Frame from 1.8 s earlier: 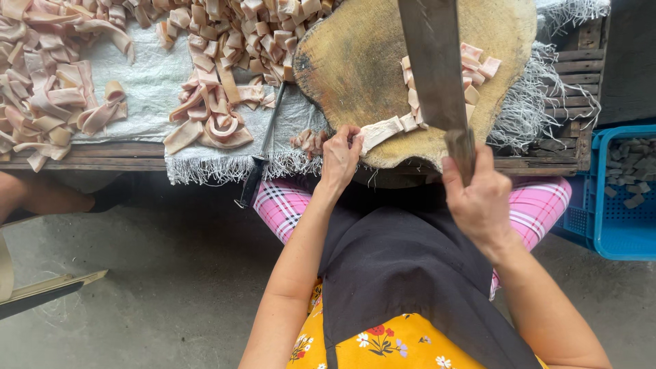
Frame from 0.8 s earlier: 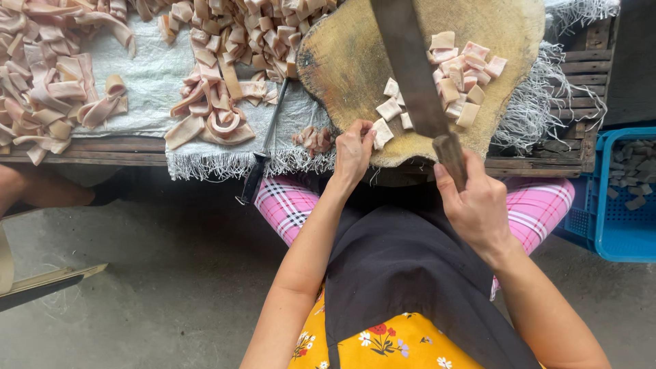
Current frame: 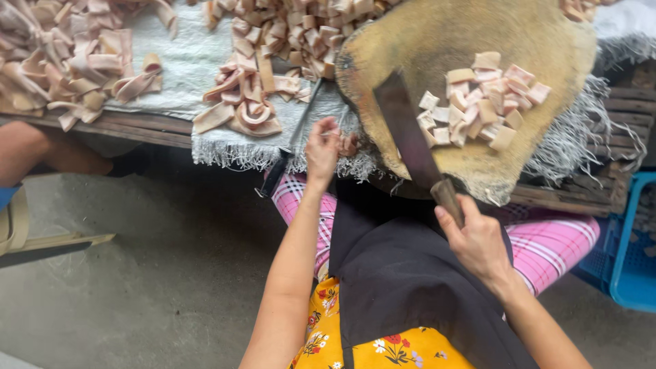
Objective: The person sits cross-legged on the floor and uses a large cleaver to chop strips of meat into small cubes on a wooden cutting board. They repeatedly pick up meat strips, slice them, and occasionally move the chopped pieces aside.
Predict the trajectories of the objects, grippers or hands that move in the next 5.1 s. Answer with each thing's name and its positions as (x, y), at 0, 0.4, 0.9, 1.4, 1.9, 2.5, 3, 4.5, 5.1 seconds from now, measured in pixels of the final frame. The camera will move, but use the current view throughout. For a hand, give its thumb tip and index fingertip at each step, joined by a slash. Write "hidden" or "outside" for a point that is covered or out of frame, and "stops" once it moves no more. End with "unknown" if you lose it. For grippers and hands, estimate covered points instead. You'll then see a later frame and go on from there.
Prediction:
large cleaver: (412, 146) (463, 136) (466, 133) (470, 126) (490, 88) (452, 89) (445, 101) (416, 134) (462, 135)
pale meat strip: (265, 72) (255, 69) (254, 70) (404, 117) (404, 139) (403, 143) (402, 144) hidden hidden
left hand: (336, 129)/(333, 118) (265, 83)/(253, 72) (255, 90)/(257, 91) (363, 131)/(366, 136) (368, 144)/(365, 137) (373, 148)/(369, 142) (380, 150)/(377, 144) (345, 128)/(345, 120) (290, 86)/(282, 73)
right hand: (441, 211)/(453, 196) (467, 196)/(484, 191) (467, 191)/(487, 187) (473, 184)/(487, 185) (489, 178)/(507, 167) (455, 181)/(472, 177) (450, 185)/(465, 174) (444, 207)/(456, 194) (473, 192)/(491, 187)

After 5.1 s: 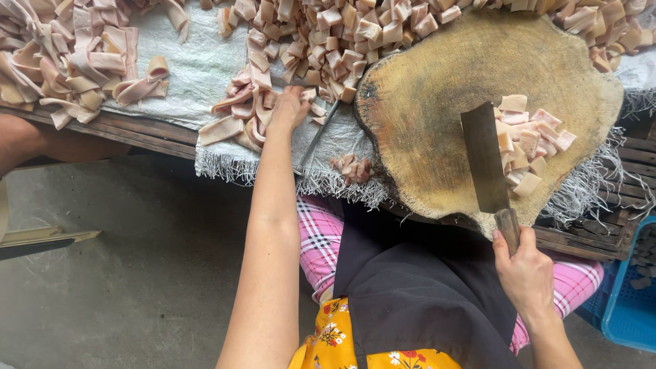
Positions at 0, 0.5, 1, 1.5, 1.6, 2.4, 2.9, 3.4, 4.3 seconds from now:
large cleaver: (488, 172) (489, 165) (499, 159) (481, 174) (497, 164) (454, 175) (448, 177) (442, 182) (486, 163)
pale meat strip: (297, 96) (348, 122) (440, 184) (427, 187) (427, 187) (425, 188) (429, 189) (425, 184) hidden
pale meat strip: hidden hidden (280, 75) (280, 75) (280, 75) (280, 75) (280, 75) (280, 75) (247, 70)
left hand: (306, 102)/(299, 88) (352, 122)/(343, 111) (406, 183)/(401, 173) (395, 189)/(389, 182) (395, 189)/(389, 182) (405, 188)/(401, 181) (417, 184)/(413, 175) (419, 183)/(417, 176) (267, 92)/(240, 57)
right hand: (497, 233)/(515, 228) (495, 228)/(512, 222) (505, 233)/(520, 221) (493, 241)/(507, 231) (510, 242)/(526, 232) (470, 240)/(486, 232) (465, 240)/(481, 234) (460, 246)/(477, 239) (490, 227)/(510, 222)

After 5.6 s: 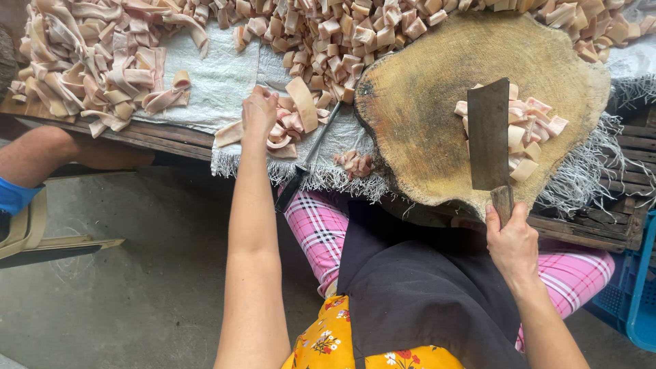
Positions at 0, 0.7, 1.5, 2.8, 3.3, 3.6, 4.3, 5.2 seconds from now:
large cleaver: (491, 152) (492, 151) (491, 150) (517, 122) (510, 123) (463, 159) (480, 134) (434, 185)
pale meat strip: (301, 103) (279, 89) (317, 56) (435, 170) (437, 169) (424, 173) (427, 168) hidden
left hand: (275, 92)/(266, 95) (288, 84)/(285, 84) (315, 57)/(315, 48) (407, 175)/(402, 170) (414, 172)/(410, 167) (412, 172)/(410, 167) (417, 166)/(413, 158) (311, 126)/(296, 111)
right hand: (489, 207)/(507, 210) (489, 208)/(511, 207) (489, 207)/(510, 209) (509, 218)/(527, 212) (507, 214)/(524, 210) (476, 222)/(491, 214) (491, 223)/(507, 211) (464, 239)/(476, 228)

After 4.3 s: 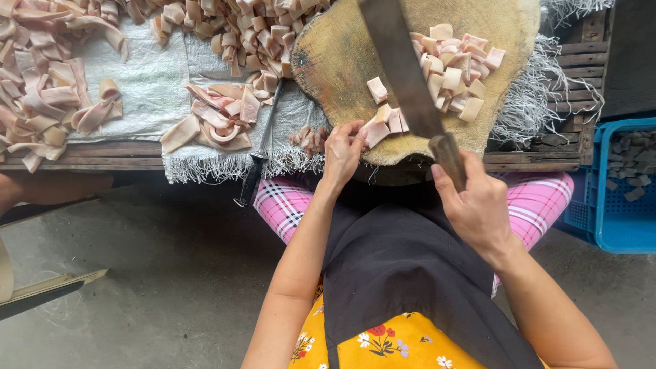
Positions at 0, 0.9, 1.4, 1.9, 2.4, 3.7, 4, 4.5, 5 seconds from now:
large cleaver: (408, 82) (383, 146) (430, 107) (423, 103) (395, 120) (417, 89) (401, 125) (389, 111) (380, 106)
pale meat strip: (249, 106) (241, 102) (237, 80) (372, 140) (360, 147) (370, 137) (385, 130) (381, 130) (377, 132)
left hand: (363, 131)/(359, 123) (253, 111)/(233, 99) (241, 81)/(242, 84) (340, 144)/(347, 141) (335, 159)/(332, 149) (358, 142)/(352, 138) (363, 139)/(360, 131) (364, 136)/(360, 132) (357, 135)/(354, 125)
right hand: (436, 172)/(450, 157) (421, 194)/(431, 180) (446, 162)/(462, 160) (445, 162)/(457, 160) (419, 178)/(437, 169) (440, 155)/(456, 147) (419, 175)/(434, 159) (414, 177)/(428, 163) (412, 180)/(427, 165)

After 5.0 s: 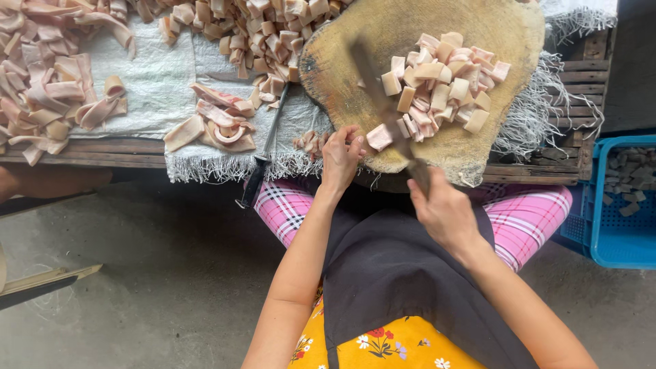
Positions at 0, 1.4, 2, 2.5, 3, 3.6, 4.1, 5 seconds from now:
large cleaver: (383, 111) (414, 124) (420, 117) (431, 79) (397, 105) (415, 67) (403, 76) (346, 115)
pale meat strip: (215, 115) (171, 111) (186, 71) (371, 138) (366, 141) (372, 134) (368, 134) hidden
meat strip with red stamp: (217, 97) (217, 97) (217, 97) (217, 97) (217, 97) (217, 97) (217, 97) (297, 111)
left hand: (359, 138)/(356, 129) (185, 94)/(185, 96) (219, 65)/(215, 72) (349, 144)/(345, 144) (348, 147)/(342, 143) (359, 140)/(356, 137) (358, 135)/(357, 126) (279, 102)/(273, 95)
right hand: (413, 184)/(427, 170) (430, 174)/(447, 173) (434, 171)/(449, 169) (448, 166)/(463, 154) (426, 174)/(438, 161) (432, 171)/(446, 158) (426, 177)/(439, 164) (381, 163)/(392, 154)

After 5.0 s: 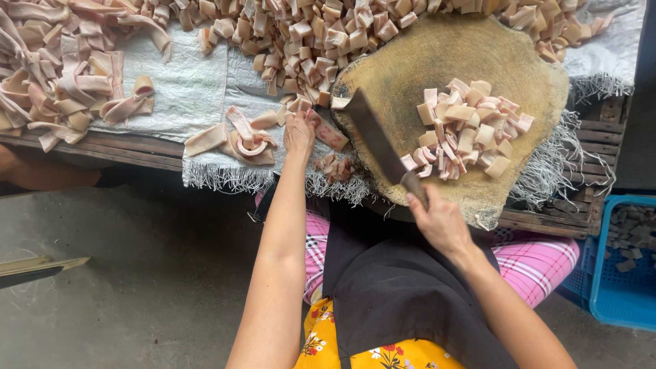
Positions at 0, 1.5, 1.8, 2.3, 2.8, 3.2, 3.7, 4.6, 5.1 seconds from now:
large cleaver: (381, 146) (445, 107) (422, 144) (417, 150) (410, 149) (537, 134) (498, 93) (464, 45) (486, 102)
meat strip with red stamp: (326, 131) (388, 167) (387, 169) (391, 166) (392, 164) hidden hidden hidden hidden
bunch of chopped meat cubes: (468, 128) (468, 128) (468, 128) (468, 128) (468, 128) (466, 127) (455, 80) outside outside
left hand: (312, 121)/(306, 114) (370, 169)/(367, 166) (375, 167)/(371, 165) (384, 159)/(382, 155) (389, 166)/(384, 156) (421, 179)/(406, 149) (457, 121)/(455, 84) outside outside
right hand: (411, 196)/(422, 188) (447, 208)/(463, 196) (445, 205)/(457, 195) (440, 210)/(451, 202) (433, 210)/(444, 213) (521, 206)/(535, 203) (472, 157)/(483, 158) (472, 119)/(487, 109) (480, 156)/(498, 152)

